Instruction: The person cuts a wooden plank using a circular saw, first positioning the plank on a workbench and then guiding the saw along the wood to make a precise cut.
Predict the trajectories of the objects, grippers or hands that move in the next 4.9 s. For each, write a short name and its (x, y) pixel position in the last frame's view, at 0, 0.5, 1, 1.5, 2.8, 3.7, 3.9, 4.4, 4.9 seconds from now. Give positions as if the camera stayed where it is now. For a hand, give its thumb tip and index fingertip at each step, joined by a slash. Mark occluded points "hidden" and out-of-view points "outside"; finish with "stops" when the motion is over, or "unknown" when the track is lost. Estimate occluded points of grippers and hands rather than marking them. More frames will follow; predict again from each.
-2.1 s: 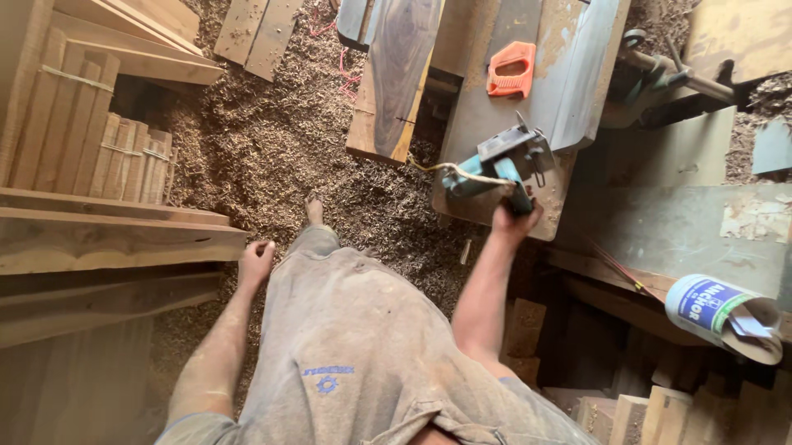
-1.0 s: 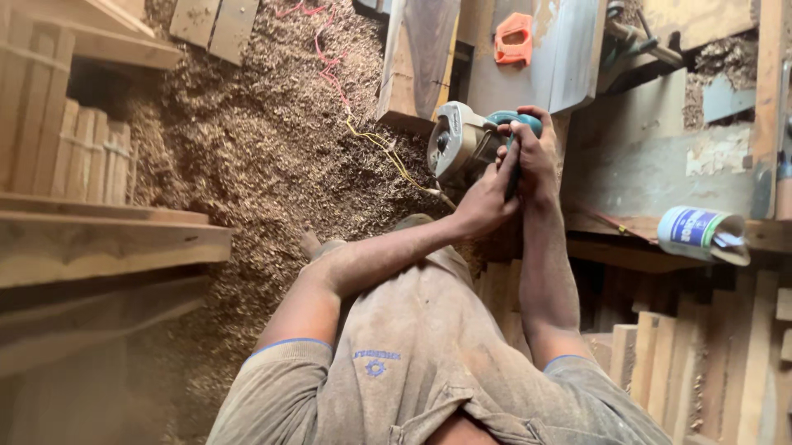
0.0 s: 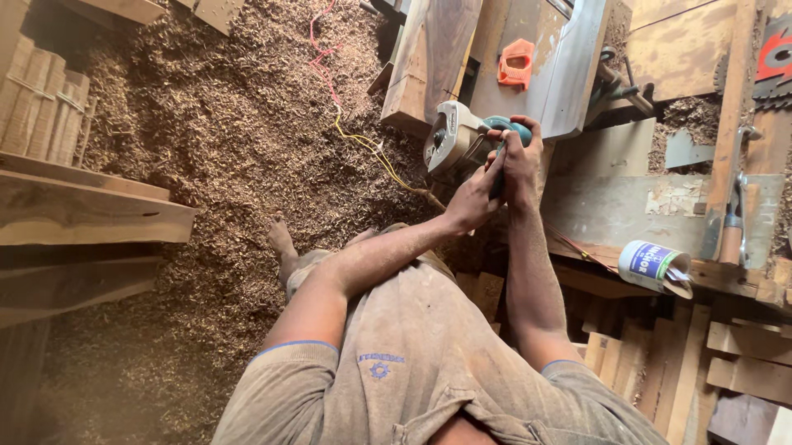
teal and silver circular saw: (471, 143) (466, 140) (460, 146) (463, 151) (465, 140) (470, 127) (471, 126) (474, 122) (491, 112)
long dark-grained wooden plank: (432, 62) (432, 62) (432, 62) (432, 62) (439, 36) (441, 18) stops
left hand: (502, 194)/(502, 144) (491, 200)/(493, 155) (480, 212)/(486, 168) (432, 208)/(436, 198) (419, 101)/(400, 86) (416, 102)/(397, 88) (415, 102)/(397, 89) (415, 103)/(398, 89) (383, 92)/(382, 95)
right hand: (508, 132)/(515, 118) (499, 138)/(510, 126) (492, 150)/(502, 141) (491, 151)/(502, 141) (496, 139)/(506, 128) (501, 123)/(510, 114) (502, 121)/(511, 112) (504, 114)/(514, 104) (527, 84)/(535, 71)

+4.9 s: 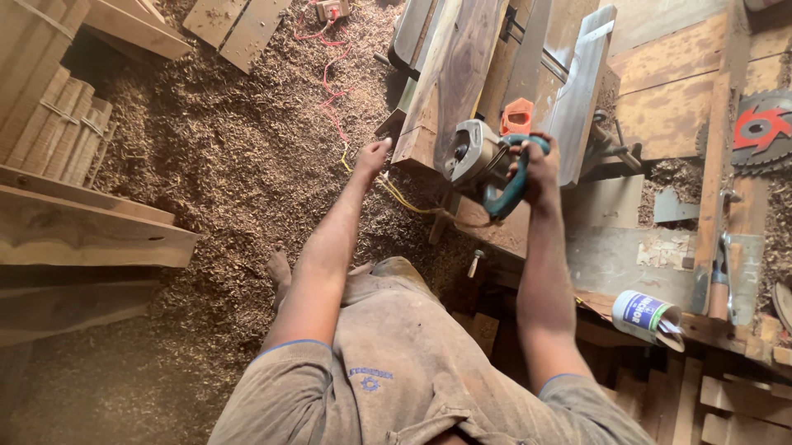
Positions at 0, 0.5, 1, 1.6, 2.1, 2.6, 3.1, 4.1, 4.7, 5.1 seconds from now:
teal and silver circular saw: (493, 166) (485, 180) (471, 178) (471, 175) (471, 170) (470, 169) (468, 161) (458, 167) (447, 174) (447, 174)
long dark-grained wooden plank: (453, 79) (452, 81) (448, 87) (450, 90) (452, 86) (443, 95) stops
left hand: (392, 140)/(390, 142) (399, 147)/(391, 144) (418, 151)/(410, 140) (420, 151)/(412, 141) (420, 151)/(411, 140) (415, 126)/(411, 120) (503, 221)/(510, 187) (480, 225)/(482, 176) (464, 234)/(467, 193) (471, 231)/(472, 190)
right hand: (526, 143)/(534, 132) (528, 150)/(533, 140) (508, 154)/(517, 144) (508, 149)/(516, 139) (508, 146)/(516, 136) (506, 146)/(515, 137) (506, 150)/(514, 141) (492, 167)/(501, 157) (476, 185)/(489, 177) (480, 182)/(491, 172)

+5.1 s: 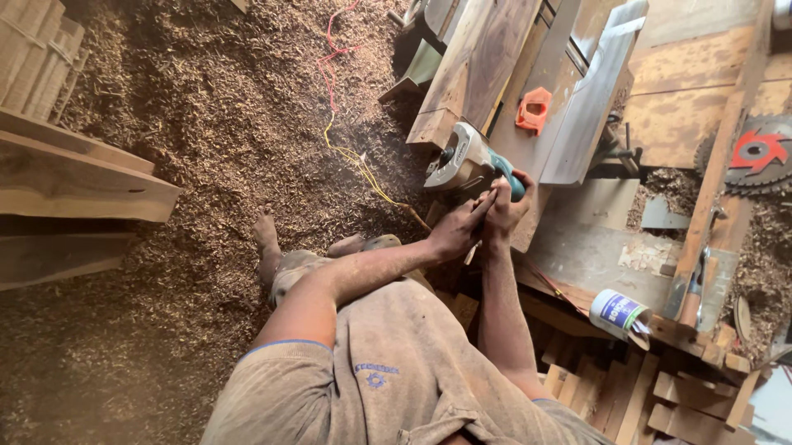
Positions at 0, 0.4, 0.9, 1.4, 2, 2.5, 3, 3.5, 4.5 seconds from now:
teal and silver circular saw: (469, 164) (469, 164) (477, 156) (494, 148) (496, 144) (486, 191) (470, 183) (467, 175) (470, 163)
left hand: (484, 224)/(494, 185) (482, 227)/(494, 189) (495, 221)/(506, 178) (531, 186)/(534, 139) (541, 193)/(542, 137) (464, 242)/(469, 219) (484, 240)/(492, 201) (479, 234)/(488, 200) (484, 224)/(493, 190)
right hand: (502, 178)/(514, 168) (504, 178)/(515, 170) (514, 169)/(526, 158) (546, 125)/(545, 122) (563, 126)/(547, 119) (526, 174)/(526, 167) (499, 191)/(512, 179) (496, 188)/(509, 176) (503, 177)/(515, 167)

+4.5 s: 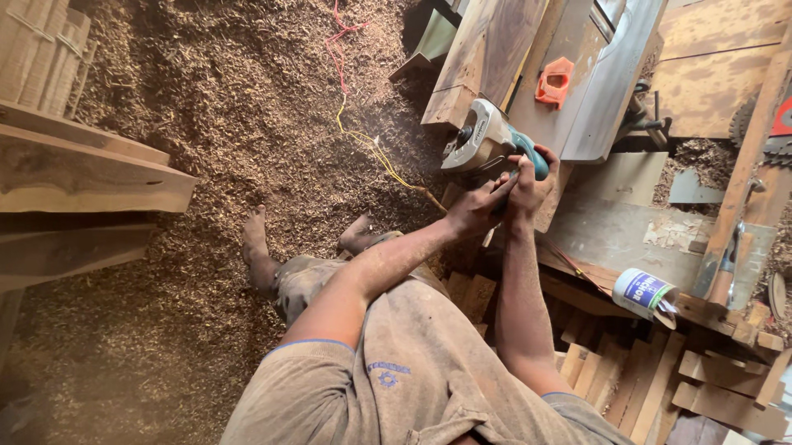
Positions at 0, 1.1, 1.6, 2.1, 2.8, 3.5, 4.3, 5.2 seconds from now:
teal and silver circular saw: (489, 145) (493, 139) (496, 133) (502, 125) (551, 164) (515, 162) (544, 173) (544, 173)
long dark-grained wooden plank: (486, 57) (486, 57) (486, 57) (486, 57) (486, 57) (486, 57) outside outside
left hand: (504, 208)/(514, 173) (512, 200)/(520, 162) (515, 191)/(524, 156) (527, 181)/(534, 144) (575, 216)/(606, 197) (557, 213)/(556, 208) (454, 103)/(417, 79) (409, 38)/(406, 49)
right hand: (524, 159)/(537, 147) (529, 150)/(542, 137) (533, 142)/(546, 130) (541, 131)/(554, 117) (613, 185)/(598, 186) (577, 194)/(561, 189) (474, 159)/(471, 151) (450, 91)/(422, 84)

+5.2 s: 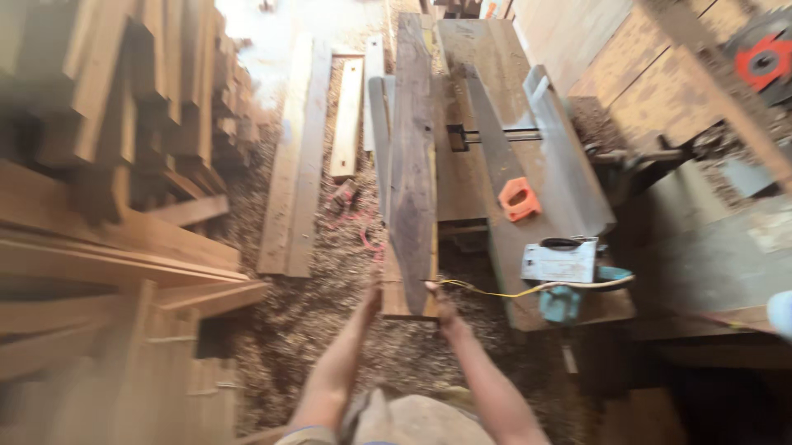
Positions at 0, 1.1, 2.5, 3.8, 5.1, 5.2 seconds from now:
teal and silver circular saw: (567, 274) (567, 274) (567, 274) (567, 274) (543, 279) (547, 295)
long dark-grained wooden plank: (412, 155) (436, 161) (428, 169) (429, 193) (451, 220) (451, 220)
left hand: (381, 266)/(392, 266) (407, 279)/(402, 293) (405, 289)/(383, 298) (412, 248)/(410, 247) (603, 354)/(601, 317) (615, 363)/(609, 315)
right hand: (429, 278)/(415, 280) (437, 297)/(417, 302) (446, 296)/(427, 298) (499, 286)/(495, 282) (581, 270)/(573, 268) (578, 277)/(582, 268)

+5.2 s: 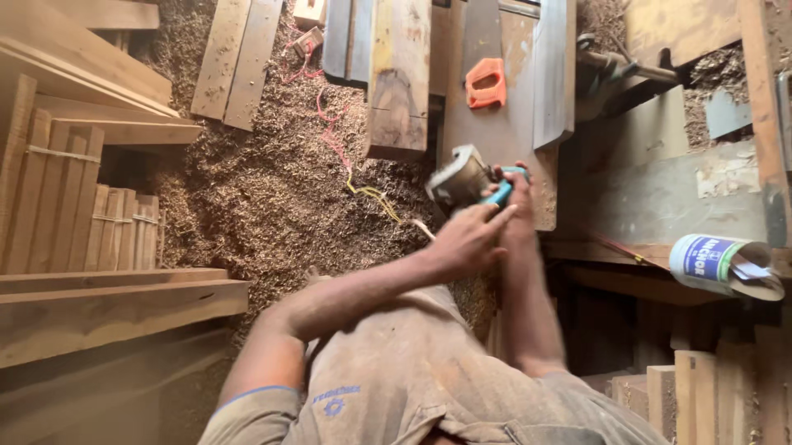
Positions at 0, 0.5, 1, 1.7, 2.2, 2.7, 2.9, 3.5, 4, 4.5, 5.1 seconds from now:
teal and silver circular saw: (473, 182) (459, 178) (446, 154) (444, 143) (440, 149) (435, 153) (436, 153) (434, 152) (434, 147) stops
left hand: (507, 253)/(518, 207) (513, 226)/(501, 171) (497, 187)/(479, 141) (496, 178)/(479, 134) (488, 187)/(473, 149) (483, 200)/(471, 166) (482, 200)/(473, 166) (484, 196)/(474, 160) (482, 190)/(471, 156) stops
right hand: (511, 170)/(519, 163) (500, 153)/(504, 135) (478, 126)/(482, 111) (480, 117)/(484, 104) (473, 132)/(480, 119) (468, 149)/(476, 134) (467, 151)/(475, 136) (466, 145)/(474, 130) (469, 139)/(476, 123) (470, 136)/(478, 121) (465, 132)/(477, 118)

